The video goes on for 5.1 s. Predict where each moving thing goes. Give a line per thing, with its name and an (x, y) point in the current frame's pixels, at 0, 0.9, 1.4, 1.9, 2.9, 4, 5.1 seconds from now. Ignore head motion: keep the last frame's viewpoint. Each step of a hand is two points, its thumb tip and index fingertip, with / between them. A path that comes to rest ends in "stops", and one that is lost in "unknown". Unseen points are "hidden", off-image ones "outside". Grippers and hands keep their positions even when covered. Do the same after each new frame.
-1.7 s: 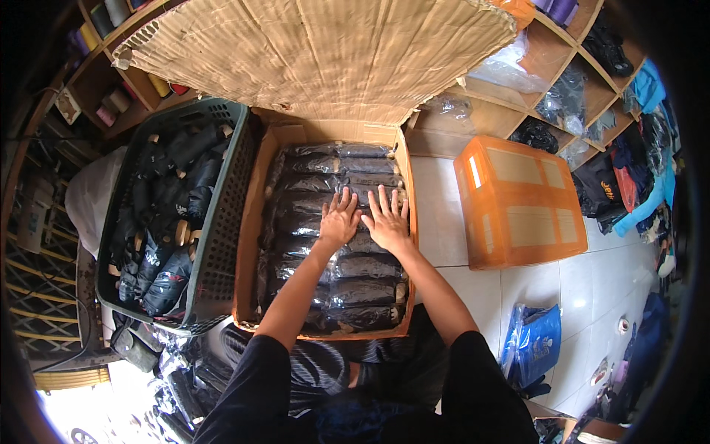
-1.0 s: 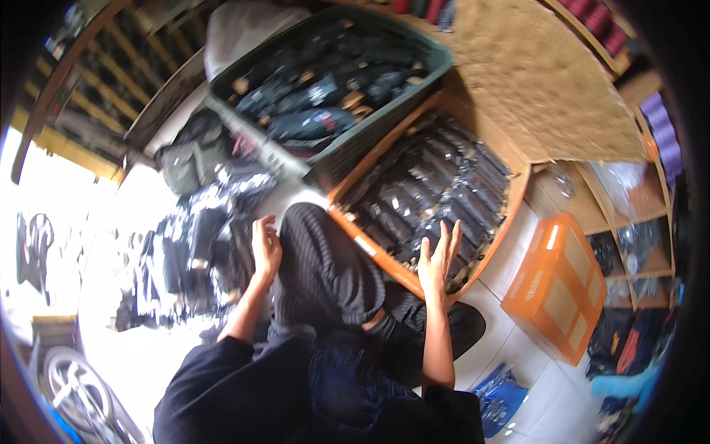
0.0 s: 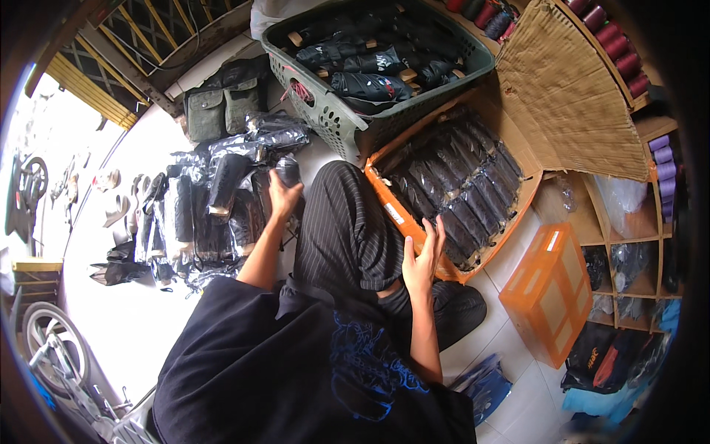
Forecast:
black folded umbrella in plastic sleeve: (287, 180) (406, 203) (486, 183) (502, 165) (503, 173) stops
left hand: (300, 184)/(281, 171) (397, 199)/(401, 192) (478, 183)/(476, 170) (485, 160)/(480, 148) (490, 186)/(496, 173) (293, 248)/(299, 240) (278, 273)/(260, 238)
right hand: (411, 238)/(425, 220) (431, 237)/(429, 230) (473, 203)/(491, 185) (507, 185)/(515, 170) (491, 187)/(504, 181) (402, 204)/(412, 185) (378, 225)/(381, 207)

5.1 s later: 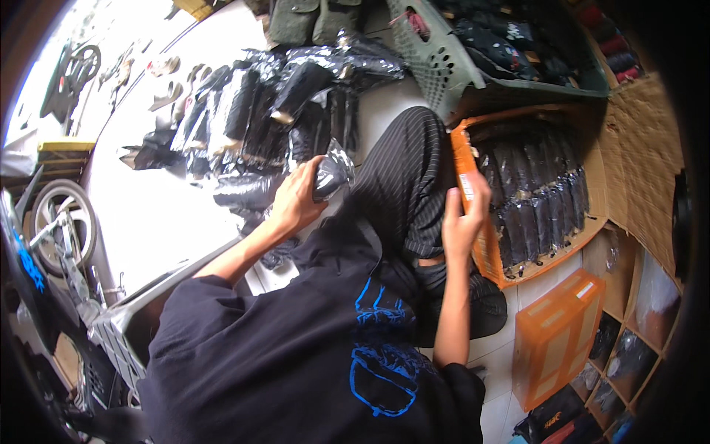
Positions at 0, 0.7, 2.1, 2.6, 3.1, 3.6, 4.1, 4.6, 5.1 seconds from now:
black folded umbrella in plastic sleeve: (326, 175) (482, 184) (584, 182) (586, 190) stops
left hand: (325, 201)/(319, 157) (483, 170)/(478, 163) (572, 166)/(576, 149) (575, 171)/(577, 167) (567, 190)/(575, 166) (548, 209)/(554, 203) (319, 197)/(328, 186) (277, 267)/(291, 246) (287, 238)/(295, 220)
right hand: (451, 191)/(461, 175) (452, 232)/(475, 200) (582, 205)/(591, 211) (580, 209)/(587, 214) (576, 197)/(589, 210) (537, 212)/(555, 212) (473, 197)/(487, 182) (415, 197)/(423, 177) (407, 207)/(412, 189)

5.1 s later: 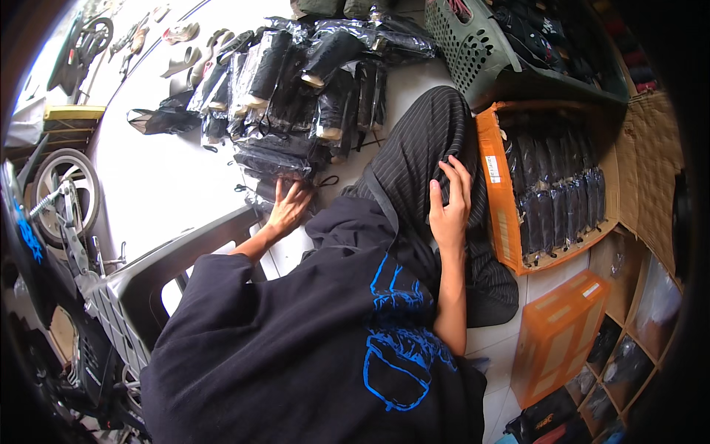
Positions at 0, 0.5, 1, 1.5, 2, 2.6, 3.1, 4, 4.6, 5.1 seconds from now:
black folded umbrella in plastic sleeve: hidden hidden (307, 217) (307, 230) (316, 151) (472, 158) (495, 163) (502, 168) (506, 162) hidden
black folded umbrella in plastic sleeve: hidden (287, 204) (313, 167) (306, 192) hidden hidden hidden hidden hidden (335, 183)
left hand: (301, 210)/(311, 191) (301, 208)/(309, 193) (324, 182)/(316, 152) (314, 243)/(305, 209) (326, 194)/(301, 167) (430, 210)/(447, 163) (462, 208)/(474, 201) (499, 160)/(494, 151) (496, 161)/(497, 149) (311, 196)/(314, 180)
right hand: (437, 181)/(442, 163) (438, 189)/(443, 174) (393, 190)/(396, 174) (342, 178)/(329, 165) (334, 163)/(337, 142) (461, 167)/(458, 150) (479, 198)/(469, 192) (504, 185)/(513, 179) (508, 176)/(509, 179) (498, 171)/(499, 164)

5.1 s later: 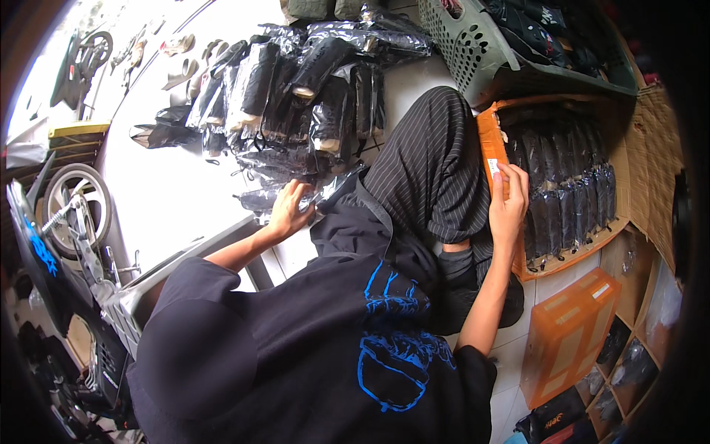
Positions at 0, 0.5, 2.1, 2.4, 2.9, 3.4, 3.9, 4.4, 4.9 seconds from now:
black folded umbrella in plastic sleeve: (336, 190) (339, 182) (514, 152) (512, 152) (511, 159) (516, 155) (504, 160) hidden hidden
left hand: (313, 204)/(315, 189) (333, 198)/(317, 184) (516, 142)/(511, 114) (501, 146)/(508, 113) (486, 164)/(519, 149) (482, 163)/(522, 143) (471, 172)/(513, 149) (509, 167)/(520, 156) (293, 228)/(308, 209)
right hand: (499, 174)/(501, 167) (482, 191)/(484, 182) (522, 165)/(524, 158) (515, 168)/(525, 159) (489, 172)/(522, 164) (487, 174)/(527, 157) (476, 179)/(515, 160) (503, 169)/(525, 153) (401, 159)/(406, 135)

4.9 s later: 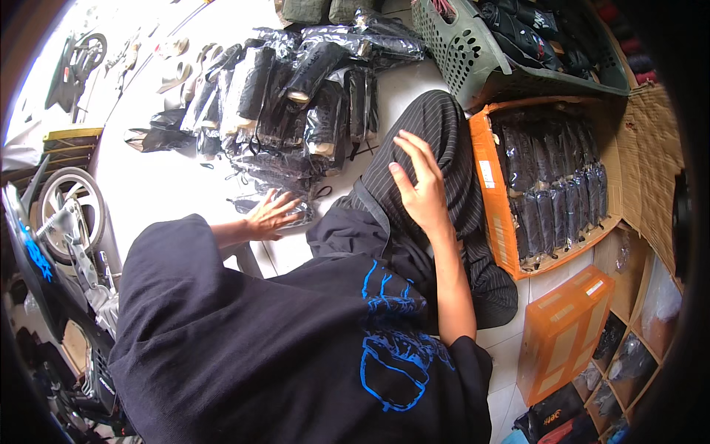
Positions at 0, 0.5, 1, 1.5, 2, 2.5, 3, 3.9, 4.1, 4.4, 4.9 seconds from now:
black folded umbrella in plastic sleeve: (272, 209) (278, 207) (340, 174) (401, 163) (489, 183) (541, 169) (515, 149) (511, 156) (513, 152) (506, 156) (512, 154)
left hand: (286, 232)/(302, 212) (292, 226)/(301, 198) (333, 204)/(332, 164) (362, 205)/(357, 156) (440, 196)/(452, 174) (543, 160)/(534, 145) (517, 135)/(514, 115) (515, 163)/(524, 144) (494, 165)/(522, 140) (465, 169)/(513, 145) (489, 166)/(523, 140)
right hand: (395, 163)/(400, 139) (373, 173)/(374, 153) (335, 190)/(342, 152) (429, 153)/(446, 140) (500, 184)/(497, 161) (544, 168)/(548, 156) (518, 152)/(523, 144) (514, 161)/(529, 154) (494, 164)/(528, 153) (479, 172)/(521, 158) (496, 164)/(528, 156)

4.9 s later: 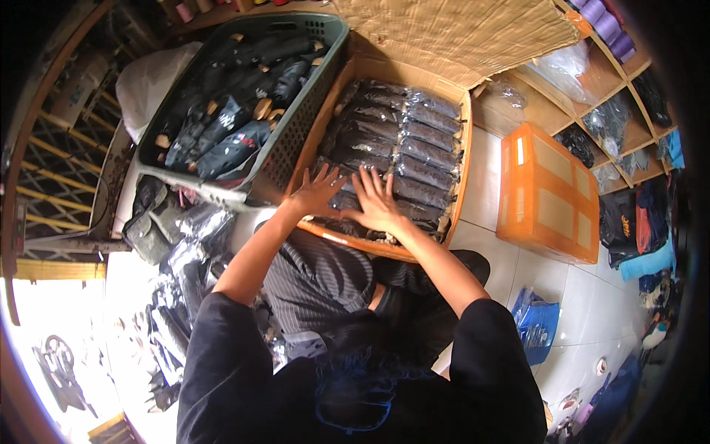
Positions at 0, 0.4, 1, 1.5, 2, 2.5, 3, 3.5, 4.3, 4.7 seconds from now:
black folded umbrella in plastic sleeve with yellow tag: hidden hidden (295, 348) (270, 343) (342, 264) (349, 230) (370, 158) (358, 170) stops
left hand: (339, 224)/(341, 175) (277, 333)/(277, 326) (315, 370)/(286, 363) (280, 372)/(250, 362) (330, 328)/(330, 302) (357, 296)/(355, 279) (342, 144)/(326, 133) (347, 158)/(333, 155) (361, 195)/(361, 172) (267, 306)/(265, 298)
right hand: (343, 214)/(357, 176) (344, 228)/(347, 200) (336, 250)/(332, 229) (329, 277)/(325, 257) (348, 264)/(316, 253) (362, 251)/(351, 231) (382, 157)/(371, 150) (378, 168)/(380, 164) (370, 183)/(383, 158) (355, 211)/(359, 185)

